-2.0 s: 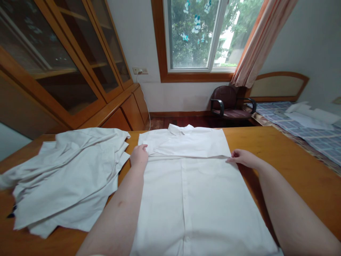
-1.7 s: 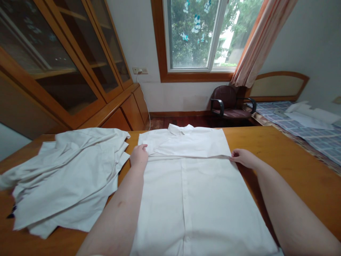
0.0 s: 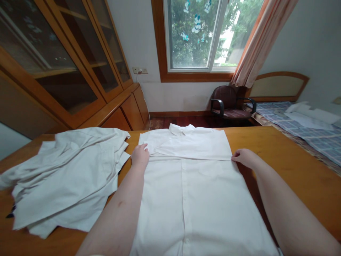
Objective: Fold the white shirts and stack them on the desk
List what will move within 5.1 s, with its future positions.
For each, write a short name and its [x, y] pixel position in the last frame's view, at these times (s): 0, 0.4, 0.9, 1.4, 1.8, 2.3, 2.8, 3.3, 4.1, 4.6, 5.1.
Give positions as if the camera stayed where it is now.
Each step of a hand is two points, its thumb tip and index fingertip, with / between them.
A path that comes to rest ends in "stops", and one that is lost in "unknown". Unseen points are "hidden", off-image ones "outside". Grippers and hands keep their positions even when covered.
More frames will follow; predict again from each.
left hand: [146, 149]/[147, 145] [139, 150]/[140, 144] [135, 156]/[137, 157] [134, 159]/[135, 158] [137, 148]/[137, 147] [144, 146]/[139, 139] [150, 149]/[147, 147] [143, 147]/[143, 144] [139, 149]/[139, 144] [145, 149]/[145, 144] [145, 156]/[145, 154]
right hand: [232, 159]/[234, 160] [228, 150]/[229, 148] [217, 153]/[215, 146] [216, 154]/[215, 145] [221, 150]/[220, 152] [225, 146]/[229, 139] [227, 145]/[226, 144] [237, 145]/[237, 145] [241, 146]/[237, 142] [228, 141]/[227, 139] [230, 141]/[228, 147]

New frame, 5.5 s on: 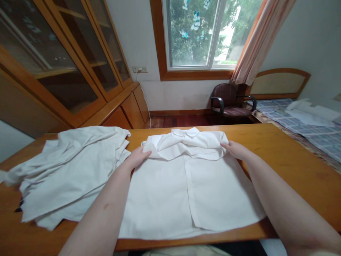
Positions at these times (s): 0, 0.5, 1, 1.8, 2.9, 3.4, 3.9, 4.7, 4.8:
white collared shirt: [189, 177] [189, 176] [190, 178] [189, 180] [190, 183] stops
left hand: [151, 152]/[150, 151] [146, 148]/[143, 139] unknown
right hand: [221, 144]/[226, 149] [226, 144]/[227, 137] [229, 144]/[230, 147] [221, 150]/[218, 146] [230, 149]/[234, 152] [229, 146]/[230, 149] [231, 141]/[228, 138] [230, 141]/[232, 136] [230, 141]/[232, 136]

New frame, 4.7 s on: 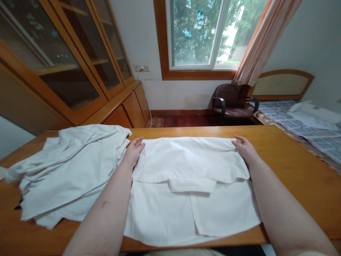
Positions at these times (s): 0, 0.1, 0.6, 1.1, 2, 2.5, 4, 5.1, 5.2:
white collared shirt: [191, 185] [191, 185] [192, 185] [190, 183] [191, 184] [190, 184] [189, 182] [191, 169] [191, 169]
left hand: [145, 144]/[143, 138] [145, 144]/[143, 138] [145, 144]/[141, 141] [145, 147]/[143, 137] [150, 149]/[147, 141] [144, 147]/[143, 147] [145, 159]/[142, 154] [142, 152]/[140, 148] [141, 151]/[141, 147]
right hand: [232, 142]/[234, 137] [232, 142]/[234, 138] [238, 139]/[242, 136] [232, 143]/[235, 134] [227, 148]/[229, 140] [230, 146]/[234, 151] unknown

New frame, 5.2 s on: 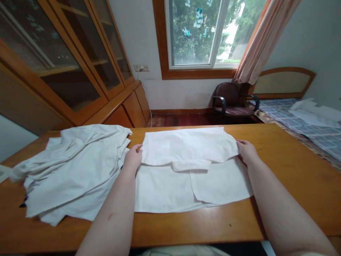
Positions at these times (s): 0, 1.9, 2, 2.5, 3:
right hand: [235, 142]/[234, 141] [227, 144]/[232, 140] stops

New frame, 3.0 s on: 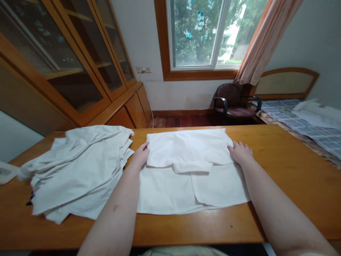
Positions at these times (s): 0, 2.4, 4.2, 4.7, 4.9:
right hand: [229, 145]/[234, 141] [230, 140]/[229, 144] [226, 133]/[223, 131] [227, 129]/[221, 130] [225, 129]/[223, 130]

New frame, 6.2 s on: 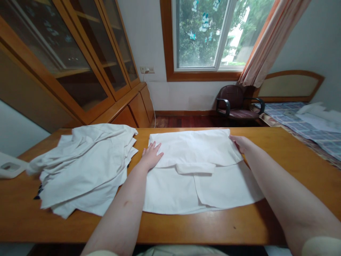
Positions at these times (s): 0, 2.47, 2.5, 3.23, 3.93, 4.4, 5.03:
right hand: [228, 138]/[227, 138] [233, 151]/[232, 152] [233, 151]/[232, 152] [224, 139]/[227, 139] [227, 136]/[228, 134] stops

